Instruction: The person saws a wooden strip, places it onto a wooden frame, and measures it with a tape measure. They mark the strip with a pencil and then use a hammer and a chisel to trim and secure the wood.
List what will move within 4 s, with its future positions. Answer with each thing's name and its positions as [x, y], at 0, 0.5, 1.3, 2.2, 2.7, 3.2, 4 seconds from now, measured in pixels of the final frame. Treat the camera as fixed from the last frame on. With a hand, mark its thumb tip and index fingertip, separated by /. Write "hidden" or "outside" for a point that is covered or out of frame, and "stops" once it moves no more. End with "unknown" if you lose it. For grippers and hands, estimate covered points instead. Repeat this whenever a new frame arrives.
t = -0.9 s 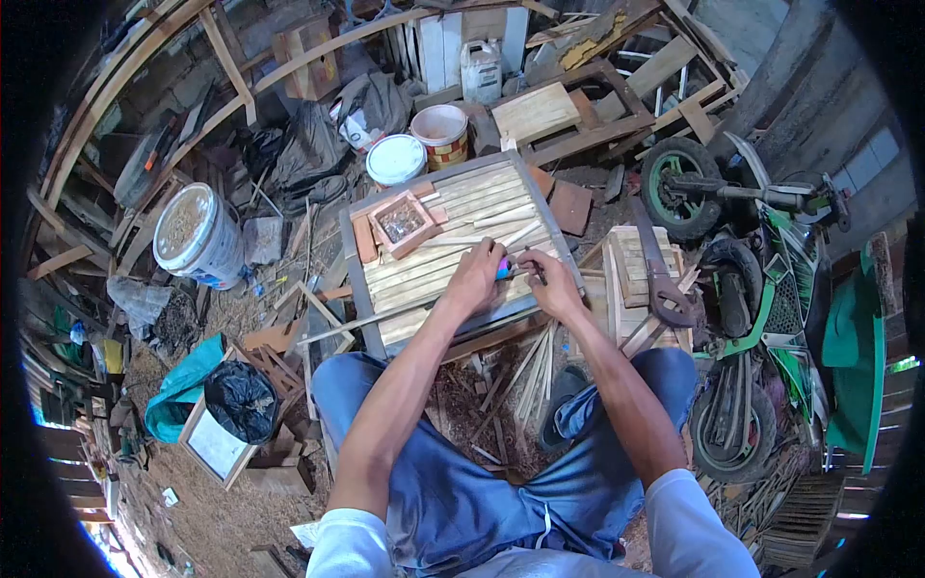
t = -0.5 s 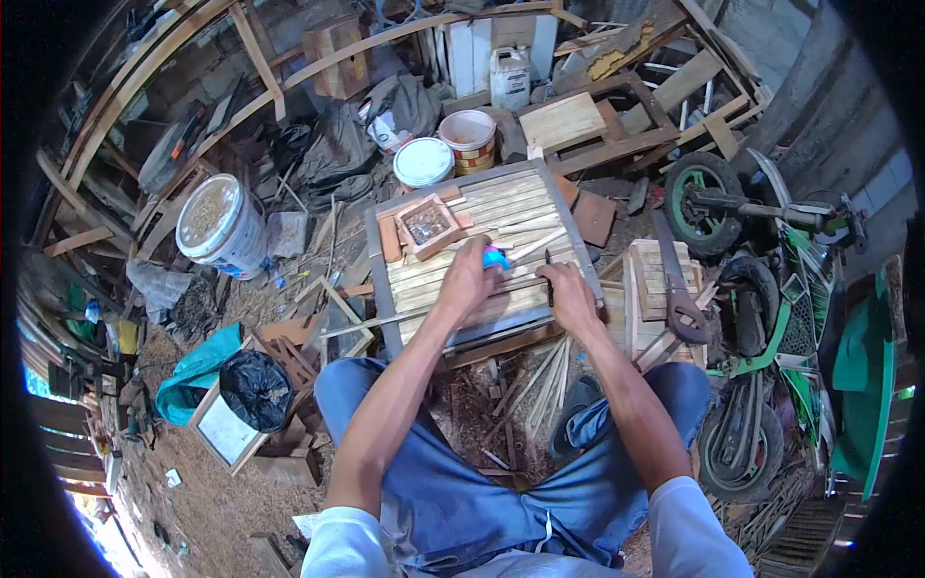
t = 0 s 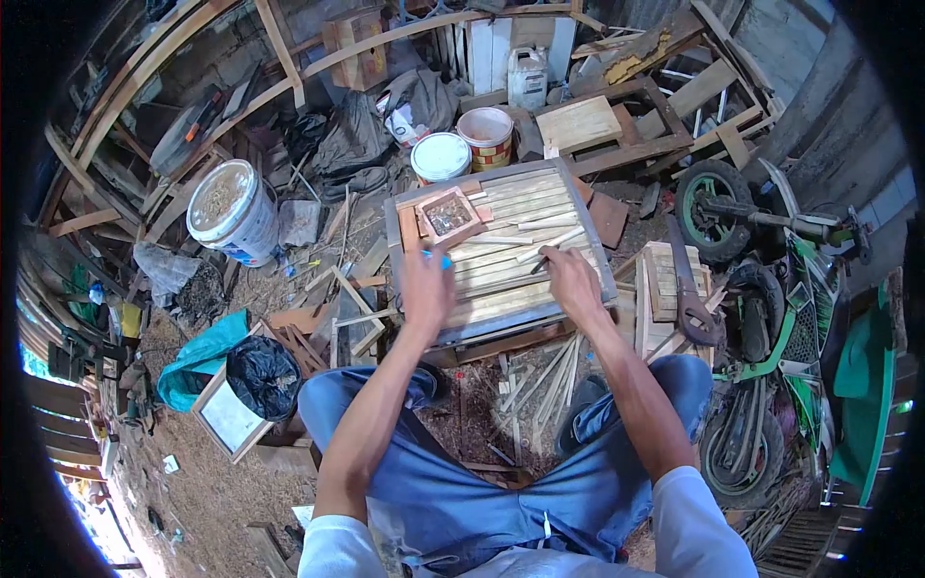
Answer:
black pencil: [542, 262] [501, 246] stops
long thin wooden strip: [457, 298] [456, 303] [567, 295] [581, 266] stops
hand saw: [687, 288] [687, 288] [690, 282] [642, 286] [631, 285] stops
left hand: [447, 269]/[441, 251] [481, 304]/[477, 295] [592, 303]/[592, 289] [603, 277]/[598, 264] [611, 267]/[593, 264] stops
right hand: [557, 267]/[547, 253] [534, 267]/[526, 247] [677, 322]/[690, 316] [648, 335]/[640, 355] [634, 334]/[624, 354] [630, 336]/[620, 355] [623, 311]/[615, 339]

